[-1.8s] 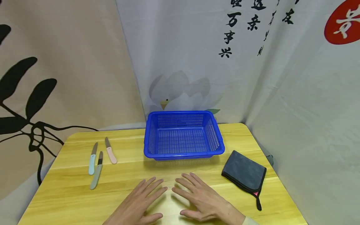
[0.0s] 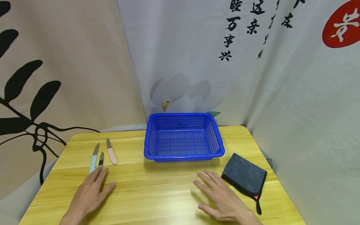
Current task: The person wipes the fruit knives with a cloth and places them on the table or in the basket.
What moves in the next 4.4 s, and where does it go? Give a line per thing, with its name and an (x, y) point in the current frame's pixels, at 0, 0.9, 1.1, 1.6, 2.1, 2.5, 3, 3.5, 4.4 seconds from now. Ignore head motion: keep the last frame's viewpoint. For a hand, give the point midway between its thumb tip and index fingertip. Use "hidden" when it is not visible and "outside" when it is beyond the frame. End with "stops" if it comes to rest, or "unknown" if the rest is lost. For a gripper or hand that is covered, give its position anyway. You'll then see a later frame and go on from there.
green-handled fruit knife: (101, 164) (101, 164) (101, 169) (101, 169) (100, 173) (99, 167) (111, 159) (123, 160) (140, 166)
dark gray cloth: (245, 175) (245, 175) (245, 175) (243, 172) (243, 172) (243, 172) (243, 172) (242, 172) (238, 179)
left hand: (109, 175) (99, 170) (99, 169) (97, 169) (95, 176) (93, 170) (106, 163) (120, 162) (139, 168)
right hand: (193, 193) (218, 180) (222, 177) (225, 173) (226, 169) (225, 169) (226, 169) (228, 171) (228, 179)

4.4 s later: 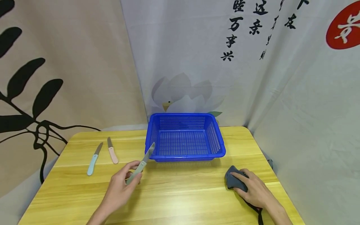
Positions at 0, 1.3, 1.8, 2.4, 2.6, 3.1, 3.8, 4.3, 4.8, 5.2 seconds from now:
green-handled fruit knife: (142, 166) (165, 167) (156, 180) (166, 175) (168, 174) (168, 173) (165, 174) (156, 184) (167, 175) (168, 175)
dark gray cloth: (239, 180) (193, 168) (183, 171) (188, 167) (191, 164) (196, 159) (187, 167) (181, 172) (189, 166) (193, 161)
left hand: (140, 168) (161, 169) (165, 173) (164, 175) (164, 176) stops
right hand: (228, 180) (184, 172) (172, 177) (176, 172) (179, 169) (185, 164) (177, 172) (170, 178) (177, 170) (182, 166)

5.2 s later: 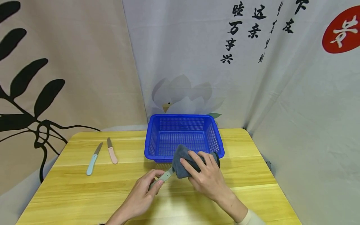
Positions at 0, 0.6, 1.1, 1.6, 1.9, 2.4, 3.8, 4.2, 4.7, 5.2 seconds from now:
green-handled fruit knife: (167, 174) (165, 174) (163, 172) (154, 181) (154, 181) (164, 175) (163, 175) (153, 185) (162, 178) (165, 175)
dark gray cloth: (192, 161) (199, 155) (187, 165) (180, 171) (182, 169) (186, 165) (185, 167) (180, 173) (183, 169) (188, 163)
right hand: (181, 166) (188, 158) (176, 170) (169, 176) (171, 174) (174, 169) (174, 172) (168, 178) (172, 173) (177, 167)

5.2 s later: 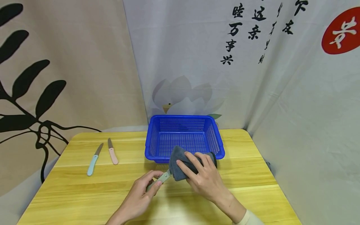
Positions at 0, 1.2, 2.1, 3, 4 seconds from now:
dark gray cloth: (188, 163) (199, 158) (188, 168) (196, 160) (189, 168)
right hand: (178, 168) (188, 162) (177, 172) (185, 164) (178, 171)

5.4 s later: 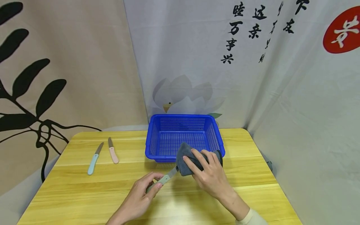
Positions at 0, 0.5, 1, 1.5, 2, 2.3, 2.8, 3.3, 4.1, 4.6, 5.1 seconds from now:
green-handled fruit knife: (166, 178) (166, 176) (165, 174) (161, 179) (166, 176) (165, 177) (166, 178) (164, 176) (162, 171) (161, 173) (158, 174)
dark gray cloth: (195, 159) (205, 152) (189, 165) (182, 172) (189, 165) (192, 163) (197, 159) (201, 158) (198, 160) (184, 172) (183, 174)
left hand: (162, 182) (161, 180) (161, 177) (162, 178) (162, 179) (161, 181) (161, 181) (159, 179) (154, 174) stops
right hand: (184, 164) (193, 156) (178, 170) (171, 174) (178, 169) (181, 167) (186, 164) (190, 163) (188, 166) (173, 177) (171, 179)

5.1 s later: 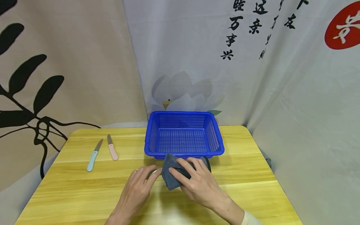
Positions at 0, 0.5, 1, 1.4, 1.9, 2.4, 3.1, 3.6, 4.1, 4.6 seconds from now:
dark gray cloth: (182, 171) (186, 167) (199, 161) (192, 163) (181, 170) (186, 167) (194, 163) (183, 168) (179, 170) (184, 167)
right hand: (170, 176) (176, 173) (188, 165) (180, 168) (169, 176) (175, 172) (184, 167) (172, 173) (167, 175) (172, 172)

